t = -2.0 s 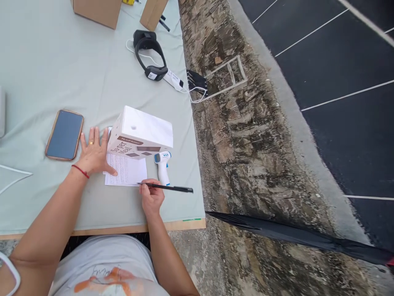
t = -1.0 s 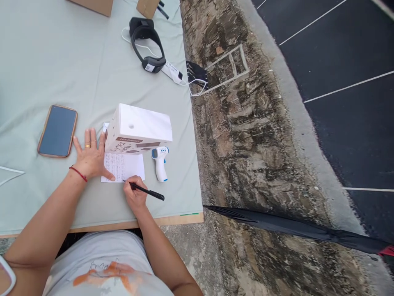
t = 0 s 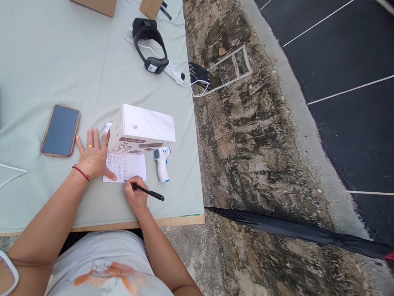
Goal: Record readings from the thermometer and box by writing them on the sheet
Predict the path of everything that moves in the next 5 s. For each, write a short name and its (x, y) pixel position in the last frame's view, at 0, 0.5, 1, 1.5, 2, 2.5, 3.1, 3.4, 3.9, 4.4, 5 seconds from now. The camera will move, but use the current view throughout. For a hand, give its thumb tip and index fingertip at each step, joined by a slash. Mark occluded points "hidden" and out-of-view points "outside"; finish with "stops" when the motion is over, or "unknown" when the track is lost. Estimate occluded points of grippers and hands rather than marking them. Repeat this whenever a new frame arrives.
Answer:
black pen: (145, 190) (147, 190) (148, 190) (147, 189) (147, 189) (143, 195) (119, 162) stops
white and blue infrared thermometer: (162, 164) (162, 164) (162, 164) (162, 164) (162, 164) (162, 164) (162, 164) (160, 157) (139, 140) stops
white Super Meal box: (142, 132) (142, 132) (142, 132) (142, 132) (142, 132) (142, 132) (132, 119) (126, 113) stops
left hand: (116, 178)/(104, 133) (116, 178)/(104, 133) (116, 178)/(104, 133) (116, 178)/(104, 133) (116, 178)/(104, 133) (116, 157)/(103, 125) (116, 137)/(105, 118) (110, 130)/(104, 119) stops
right hand: (128, 183)/(129, 187) (129, 183)/(129, 187) (130, 182)/(130, 186) (130, 183)/(130, 186) (130, 183)/(131, 187) (139, 178)/(137, 172) (139, 167)/(143, 160) (153, 161)/(159, 159) (139, 144)/(132, 150) (137, 142)/(128, 144) (137, 143)/(128, 145)

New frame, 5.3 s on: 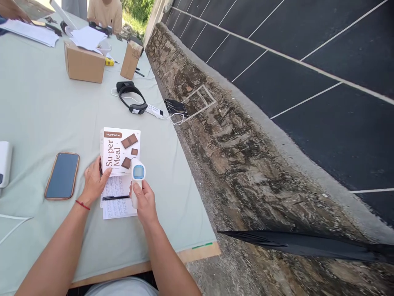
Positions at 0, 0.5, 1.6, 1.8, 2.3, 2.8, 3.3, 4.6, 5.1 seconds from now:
black pen: (119, 197) (119, 197) (163, 189) (158, 180) (130, 170) (141, 186) (149, 172) (139, 176) (138, 177)
white and blue infrared thermometer: (137, 180) (158, 182) (162, 191) stops
white Super Meal box: (120, 151) (121, 150) (111, 147) (94, 137) (93, 136) (119, 147) (120, 143) stops
stack of white record sheets: (119, 190) (119, 190) (119, 190) (119, 190) (122, 195) (123, 203) stops
left hand: (110, 167)/(105, 157) (111, 166)/(105, 156) (101, 163)/(82, 148) (94, 160)/(84, 148) (97, 160)/(89, 148) (103, 164)/(96, 150) (113, 172)/(113, 171) (114, 177)/(113, 174) (115, 177)/(114, 175)
right hand: (134, 182)/(132, 184) (152, 187)/(152, 181) (149, 181)/(148, 181) (146, 167)/(143, 166) (123, 168)/(120, 167) (134, 176)/(130, 173) (130, 170)/(129, 170) (123, 177)/(122, 179) (122, 178)/(122, 180)

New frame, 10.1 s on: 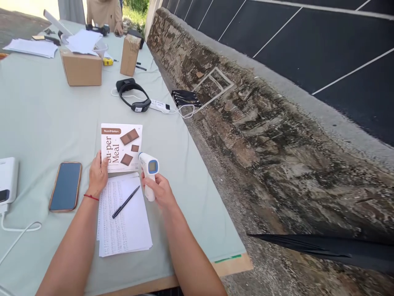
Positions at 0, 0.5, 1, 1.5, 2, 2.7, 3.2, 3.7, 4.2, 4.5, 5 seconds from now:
black pen: (126, 201) (126, 201) (126, 201) (126, 201) (126, 201) (126, 201) (124, 204) (155, 184) (143, 186) stops
white and blue infrared thermometer: (150, 173) (137, 174) (135, 173) (134, 173) (144, 173) (153, 175) (158, 180) stops
white Super Meal box: (121, 148) (124, 148) (124, 149) (124, 148) (115, 142) (116, 144) (120, 150) stops
left hand: (106, 157)/(107, 151) (116, 160)/(108, 152) (116, 161)/(108, 151) (119, 163)/(106, 151) (108, 158)/(95, 145) (107, 160)/(95, 146) (103, 171)/(94, 167) (116, 189)/(118, 182) (118, 192)/(120, 184) stops
right hand: (143, 178)/(140, 178) (130, 176)/(126, 175) (127, 175)/(126, 177) (125, 176)/(125, 177) (135, 178)/(135, 181) (150, 181)/(152, 173) (134, 191)/(129, 194) (137, 181)/(138, 181) (129, 183)/(130, 185) stops

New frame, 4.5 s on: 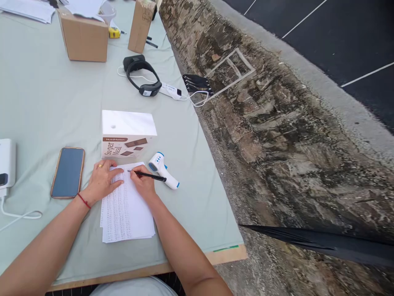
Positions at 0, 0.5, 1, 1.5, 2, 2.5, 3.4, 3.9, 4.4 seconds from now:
black pen: (148, 175) (147, 176) (147, 176) (148, 175) (149, 175) (149, 175) (151, 182) (135, 193) (135, 193)
white and blue infrared thermometer: (163, 170) (163, 170) (163, 170) (163, 170) (163, 170) (163, 170) (163, 170) (163, 170) (151, 164)
left hand: (121, 180)/(123, 173) (120, 180)/(123, 172) (120, 180)/(123, 172) (120, 180)/(123, 173) (120, 180)/(123, 172) (121, 180)/(123, 173) (121, 180)/(122, 173) (106, 161)/(95, 147) (110, 153)/(103, 136)
right hand: (131, 172)/(132, 174) (131, 173)/(133, 175) (133, 173)/(133, 174) (132, 173)/(134, 174) (134, 172)/(134, 174) (134, 172)/(134, 174) (140, 169)/(137, 167) (150, 173)/(143, 165) (148, 170)/(147, 163)

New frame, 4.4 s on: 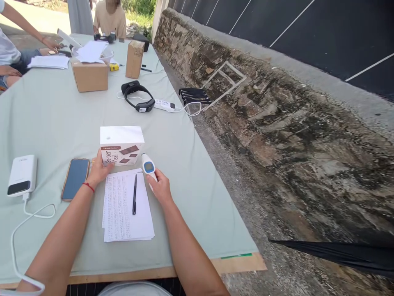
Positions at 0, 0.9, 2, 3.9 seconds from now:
white and blue infrared thermometer: (150, 171) (138, 170) (140, 173) (158, 179)
left hand: (114, 163)/(108, 149) (112, 157)/(110, 153) (113, 157)/(110, 153) (118, 173)/(102, 150)
right hand: (147, 176)/(147, 171) (134, 172)/(133, 176) (136, 175)/(137, 179) (140, 181)/(137, 175)

